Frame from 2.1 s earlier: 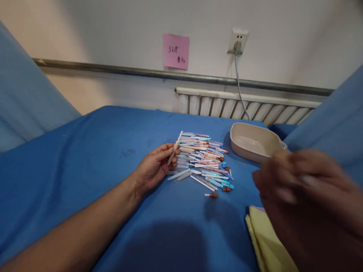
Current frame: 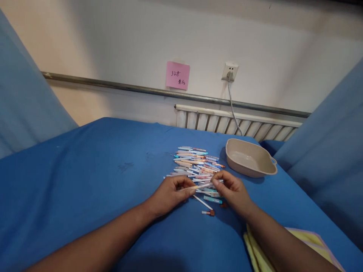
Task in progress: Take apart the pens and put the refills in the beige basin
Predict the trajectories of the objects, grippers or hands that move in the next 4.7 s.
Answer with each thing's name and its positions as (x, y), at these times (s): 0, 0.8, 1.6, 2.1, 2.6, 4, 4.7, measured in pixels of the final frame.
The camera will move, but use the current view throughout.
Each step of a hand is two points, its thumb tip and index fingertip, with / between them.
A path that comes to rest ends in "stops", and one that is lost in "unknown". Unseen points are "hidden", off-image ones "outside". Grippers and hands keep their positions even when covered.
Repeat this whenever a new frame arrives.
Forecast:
peach pen grip section: (184, 190) (189, 192) (190, 194) (190, 194) (185, 179) (187, 186) (188, 186)
white pen refill: (200, 187) (201, 188) (201, 190) (200, 190) (193, 175) (198, 183) (198, 183)
clear pen barrel: (216, 182) (215, 184) (215, 186) (219, 183) (221, 183) (210, 205) (210, 205)
translucent teal pen barrel: (213, 199) (213, 199) (213, 199) (213, 199) (213, 199) (211, 183) (212, 180)
left hand: (197, 191)/(196, 192) (197, 193)/(199, 193) (197, 193)/(196, 201) (196, 192)/(200, 192) (190, 179)/(192, 178) (193, 187)/(196, 185) (193, 186)/(196, 186)
right hand: (213, 181)/(214, 185) (212, 187)/(210, 187) (211, 188)/(211, 189) (214, 185)/(215, 187) (215, 183)/(217, 186) (214, 189)/(210, 185) (215, 180)/(211, 182)

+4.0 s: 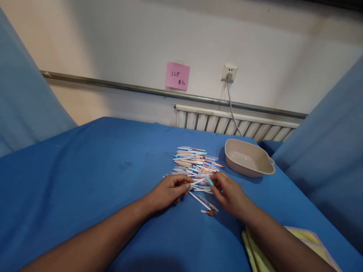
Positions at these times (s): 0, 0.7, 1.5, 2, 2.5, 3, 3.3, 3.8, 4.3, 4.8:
peach pen grip section: (187, 186) (187, 186) (189, 190) (190, 196) (188, 196) (190, 197) (190, 199) (191, 196) (191, 191) (192, 192)
white pen refill: (197, 182) (197, 182) (197, 188) (198, 193) hidden hidden hidden hidden hidden hidden
translucent teal pen barrel: (210, 182) (211, 180) (208, 187) (207, 191) (206, 193) (207, 196) (208, 198) (208, 197) (211, 194) (211, 194)
left hand: (192, 186)/(196, 185) (192, 186)/(196, 185) (194, 190)/(198, 192) (200, 197)/(201, 199) (197, 197)/(199, 197) (198, 199)/(200, 190) (198, 202)/(201, 190) (197, 200)/(202, 185) (197, 200)/(195, 172) (196, 195)/(195, 199)
right hand: (213, 188)/(210, 185) (214, 180)/(210, 182) (210, 186)/(207, 189) (208, 193)/(203, 193) (203, 198)/(201, 192) (202, 200)/(202, 196) (202, 201)/(202, 203) (201, 200)/(204, 200) (203, 195)/(206, 199) (205, 193)/(209, 199)

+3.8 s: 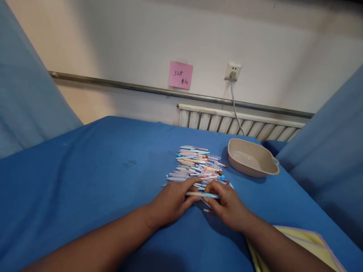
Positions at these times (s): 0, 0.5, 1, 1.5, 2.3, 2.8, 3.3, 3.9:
peach pen grip section: (193, 194) (194, 189) (195, 190) (202, 194) (200, 199) (200, 201) (188, 179) (177, 178)
translucent teal pen barrel: (211, 196) (214, 193) (213, 192) (216, 182) (205, 207) (203, 208) (194, 166) (184, 159)
left hand: (200, 199)/(205, 184) (200, 198)/(198, 170) (199, 194)/(198, 197) (204, 202)/(203, 208) (200, 201)/(204, 203) (204, 206)/(206, 207) (194, 177)/(195, 185) (182, 168)/(188, 169)
right hand: (204, 199)/(207, 198) (206, 193)/(209, 197) (208, 191)/(212, 198) (209, 190)/(208, 191) (204, 208)/(200, 205) (204, 207)/(203, 208) (226, 168)/(228, 176) (235, 198)/(235, 196)

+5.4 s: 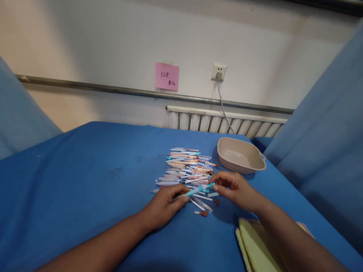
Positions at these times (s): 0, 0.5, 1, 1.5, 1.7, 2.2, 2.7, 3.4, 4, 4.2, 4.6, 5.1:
peach pen grip section: (181, 197) (181, 198) (183, 200) (185, 203) (184, 202) (180, 199) (182, 204) (180, 205) (182, 200) (182, 203) stops
translucent teal pen barrel: (193, 192) (193, 194) (196, 195) (197, 197) (195, 197) (194, 194) (195, 198) (195, 199) (194, 194) stops
teal pen cap with stem: (210, 186) (209, 188) (207, 188) (208, 190) (208, 189) (206, 190) (207, 192) (207, 195) (205, 189) stops
left hand: (190, 198)/(195, 199) (190, 199)/(195, 201) (192, 201)/(193, 207) (195, 204)/(192, 213) (193, 205)/(193, 208) (189, 201)/(191, 205) (191, 206)/(191, 212) (192, 207)/(192, 214) (192, 202)/(190, 207) (192, 205)/(190, 210) (193, 202)/(191, 206) (194, 205)/(194, 209)
right hand: (212, 189)/(210, 188) (212, 190)/(208, 190) (208, 190)/(205, 190) (208, 192)/(205, 191) (208, 192)/(206, 192) (206, 191)/(208, 197) (207, 188)/(215, 200) (204, 186)/(215, 204) (206, 186)/(204, 188) (205, 185)/(211, 195) (211, 184)/(205, 181) (206, 187)/(204, 192)

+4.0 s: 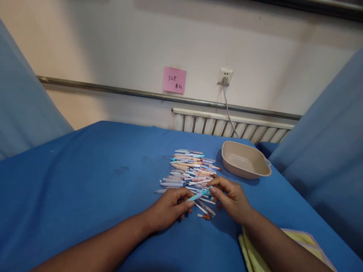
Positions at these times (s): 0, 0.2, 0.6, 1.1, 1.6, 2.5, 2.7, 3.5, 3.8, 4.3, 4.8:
peach pen grip section: (186, 201) (186, 204) (186, 202) (188, 204) (189, 206) (175, 221) (174, 222) (188, 204) (179, 196) (179, 202) (185, 210)
translucent teal pen barrel: (198, 196) (199, 198) (198, 196) (200, 198) (199, 199) (199, 195) (199, 196) (196, 197) (187, 187) (188, 194) (194, 202)
teal pen cap with stem: (209, 191) (210, 193) (210, 190) (210, 192) (208, 194) (207, 188) (207, 189) (216, 181) (209, 187) (211, 183) (206, 192)
left hand: (196, 204)/(194, 209) (196, 206)/(194, 212) (197, 204)/(195, 208) (198, 207)/(197, 211) (199, 206)/(195, 214) (197, 200)/(195, 215) (197, 200)/(198, 215) (196, 200)/(192, 215) (196, 194)/(191, 201) (199, 201)/(194, 209) (203, 211)/(205, 216)
right hand: (211, 189)/(208, 190) (210, 188)/(215, 198) (215, 186)/(209, 183) (211, 189)/(208, 194) (208, 190)/(215, 202) (213, 185)/(205, 187) (209, 189)/(204, 188) (214, 183)/(212, 183) (207, 190)/(206, 189) (210, 184)/(205, 182) (204, 196)/(201, 192)

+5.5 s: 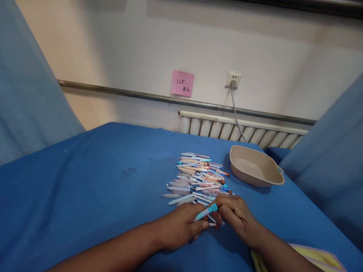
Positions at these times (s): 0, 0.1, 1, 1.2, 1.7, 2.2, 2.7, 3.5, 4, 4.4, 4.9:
peach pen grip section: (193, 221) (192, 219) (191, 219) (191, 218) (185, 203) (186, 205) (187, 209) hidden hidden hidden hidden
translucent teal pen barrel: (203, 214) (202, 211) (202, 211) (202, 210) (192, 192) (194, 194) (196, 198) (201, 196) (203, 198) stops
teal pen cap with stem: (214, 207) (212, 204) (212, 204) (213, 202) (214, 196) (212, 199) (212, 202) (218, 190) (218, 193) (217, 195) (217, 196)
left hand: (214, 226)/(219, 229) (213, 222)/(216, 226) (212, 224)/(215, 227) (210, 223)/(214, 227) (204, 201)/(198, 208) (207, 204)/(201, 212) (208, 206)/(202, 219) (203, 195)/(202, 216) (206, 200)/(201, 219) (205, 202)/(200, 221) (205, 202)/(198, 221)
right hand: (218, 205)/(213, 220) (221, 202)/(210, 198) (215, 205)/(210, 200) (215, 201)/(212, 203) (217, 195)/(215, 197) (216, 200)/(212, 199) (214, 205)/(211, 203) (220, 191)/(217, 189) (220, 197)/(215, 192) (223, 201)/(215, 194) (223, 203)/(216, 197)

